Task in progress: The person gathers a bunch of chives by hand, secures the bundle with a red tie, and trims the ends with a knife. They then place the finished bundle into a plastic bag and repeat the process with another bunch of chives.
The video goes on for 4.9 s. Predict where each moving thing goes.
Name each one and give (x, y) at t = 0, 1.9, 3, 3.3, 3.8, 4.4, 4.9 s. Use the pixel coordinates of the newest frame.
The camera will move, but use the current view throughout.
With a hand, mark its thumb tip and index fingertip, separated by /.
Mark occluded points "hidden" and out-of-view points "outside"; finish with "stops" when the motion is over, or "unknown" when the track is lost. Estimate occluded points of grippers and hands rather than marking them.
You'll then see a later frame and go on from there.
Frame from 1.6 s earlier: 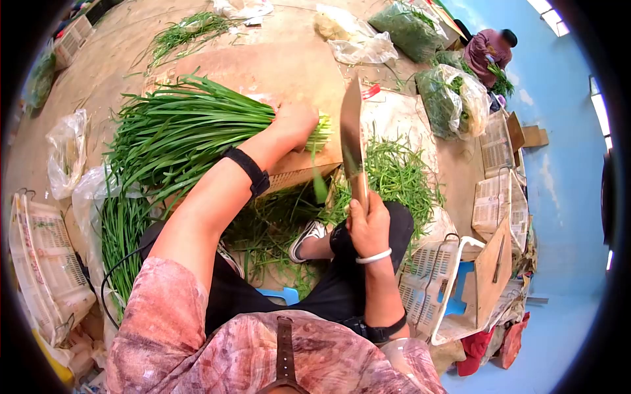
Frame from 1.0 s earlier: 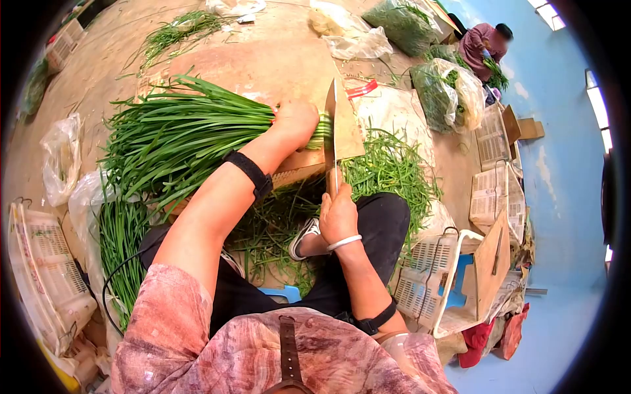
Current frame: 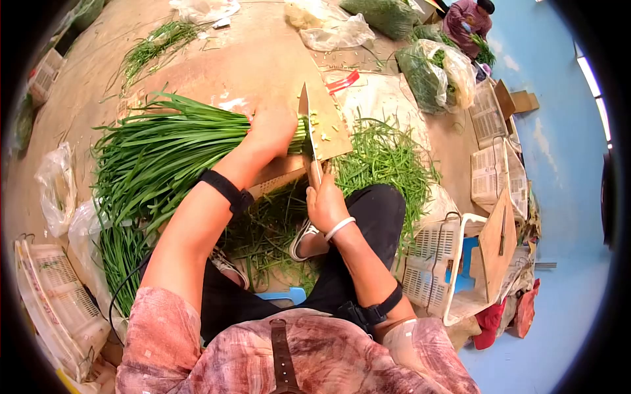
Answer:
tied bundle of chives: (182, 146) (82, 345) outside outside hidden hidden hidden
right hand: (308, 179)/(317, 174) (169, 330)/(53, 209) unknown

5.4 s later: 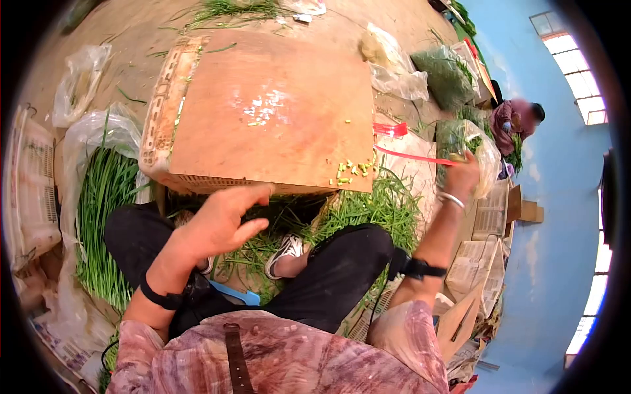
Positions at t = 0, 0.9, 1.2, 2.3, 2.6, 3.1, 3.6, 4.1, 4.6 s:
red tie strip: (416, 158) (237, 106) (252, 101) (223, 92) (231, 90) stops
loose bunch of chives: hidden hidden hidden hidden hidden hidden (104, 267) (101, 269) (95, 277)
left hand: (261, 222)/(269, 189) (211, 164)/(228, 171) (178, 153)/(183, 148) (219, 146)/(238, 157) (150, 229)/(168, 227) (106, 309)/(112, 309) (112, 304)/(116, 296) (105, 317)/(106, 316) (96, 301)/(96, 296)
right hand: (460, 157)/(467, 149) (298, 29)/(281, 25) (299, 22)/(282, 18) (219, 121)/(212, 101) (246, 92)/(246, 80) (107, 295)/(81, 283) (117, 293)/(104, 294) (112, 285)/(97, 287) (112, 294)/(87, 291)

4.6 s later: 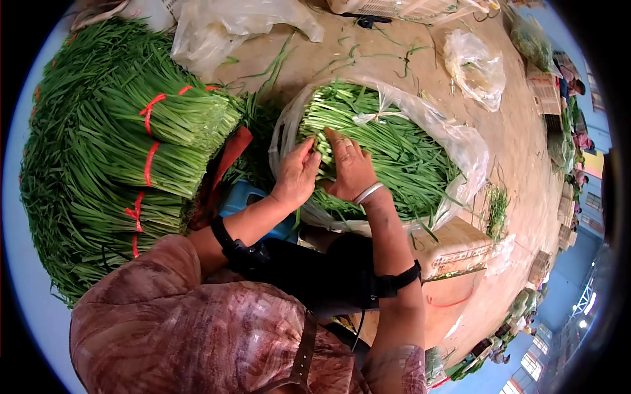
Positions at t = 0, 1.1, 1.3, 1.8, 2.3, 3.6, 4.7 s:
loose bunch of chives: (360, 172) (364, 169) (368, 166) (365, 168) (352, 201) outside (369, 358)
left hand: (321, 152)/(316, 135) (338, 158)/(348, 143) (350, 150)/(362, 138) (351, 132)/(355, 114) (339, 148)/(345, 126) outside/(507, 385) (393, 351)/(370, 362)
right hand: (324, 178)/(330, 127) (349, 169)/(362, 135) (348, 165)/(366, 127) (350, 158)/(365, 142) (338, 198)/(353, 173) outside (420, 375)/(424, 369)

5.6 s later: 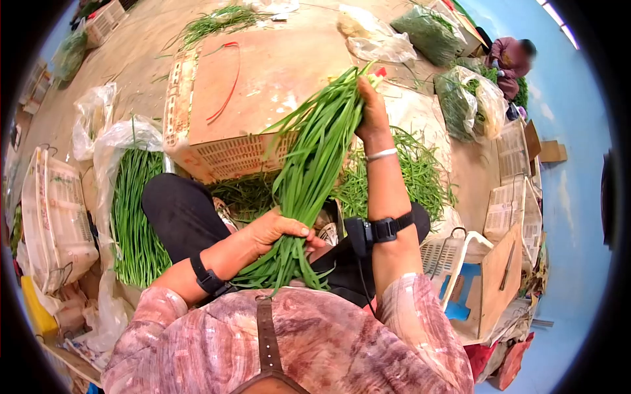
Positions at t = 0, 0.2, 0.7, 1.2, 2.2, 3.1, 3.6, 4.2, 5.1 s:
loose bunch of chives: (314, 172) (309, 176) (289, 170) (281, 177) (264, 174) (276, 157) (284, 165) (278, 165) (283, 161)
left hand: (306, 229)/(317, 221) (292, 226)/(301, 213) (260, 230)/(272, 205) (227, 238)/(234, 246) (240, 239)/(254, 212) (243, 238)/(248, 222) (242, 240)/(254, 222) (238, 239)/(250, 216) (236, 233)/(251, 219)
right hand: (358, 76)/(350, 78) (369, 107)/(364, 108) (359, 142)/(354, 136) (359, 129)/(354, 129) (385, 137)/(377, 129) (363, 116)/(364, 102) (382, 120)/(376, 114) (408, 136)/(411, 130) (385, 138)/(384, 121)

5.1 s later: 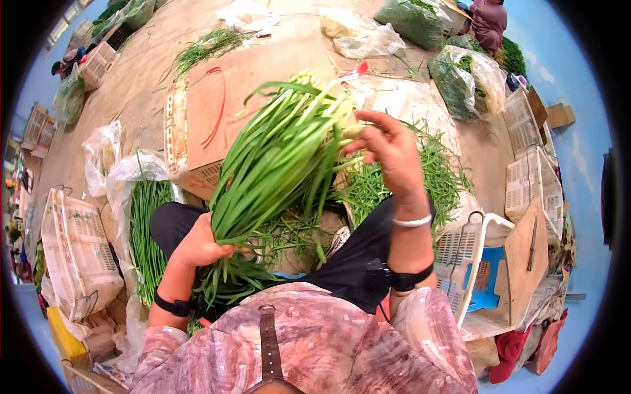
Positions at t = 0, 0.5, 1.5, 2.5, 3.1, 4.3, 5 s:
loose bunch of chives: (268, 172) (261, 160) (218, 143) (198, 211) (200, 214) (211, 213) (209, 212)
left hand: (233, 246)/(246, 231) (217, 211)/(210, 170) (156, 180)/(137, 152) (168, 244)/(154, 227) (169, 247)/(161, 228) (172, 244)/(169, 225) (173, 241)/(169, 221)
right hand: (357, 130)/(357, 114) (338, 154)/(328, 127) (349, 116)/(351, 115) (316, 162)/(310, 163) (247, 169)/(254, 162) (274, 154)/(283, 150) (256, 167)/(256, 157)

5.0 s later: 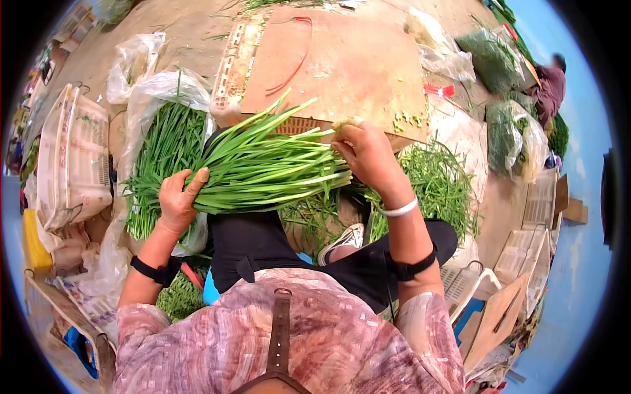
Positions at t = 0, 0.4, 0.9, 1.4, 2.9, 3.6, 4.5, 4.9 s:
loose bunch of chives: (254, 169) (248, 171) (250, 172) (254, 171) (255, 172) (261, 171) (234, 146) (236, 163)
left hand: (198, 185)/(205, 165) (201, 187)/(196, 164) (196, 183)/(193, 162) (197, 185)/(202, 167) unknown
right hand: (334, 145)/(338, 135) (332, 161)/(325, 146) (433, 186)/(430, 179) (348, 168)/(351, 162) (318, 172)/(332, 165) (352, 145)/(360, 145) (323, 109)/(321, 85) (317, 188)/(314, 179)

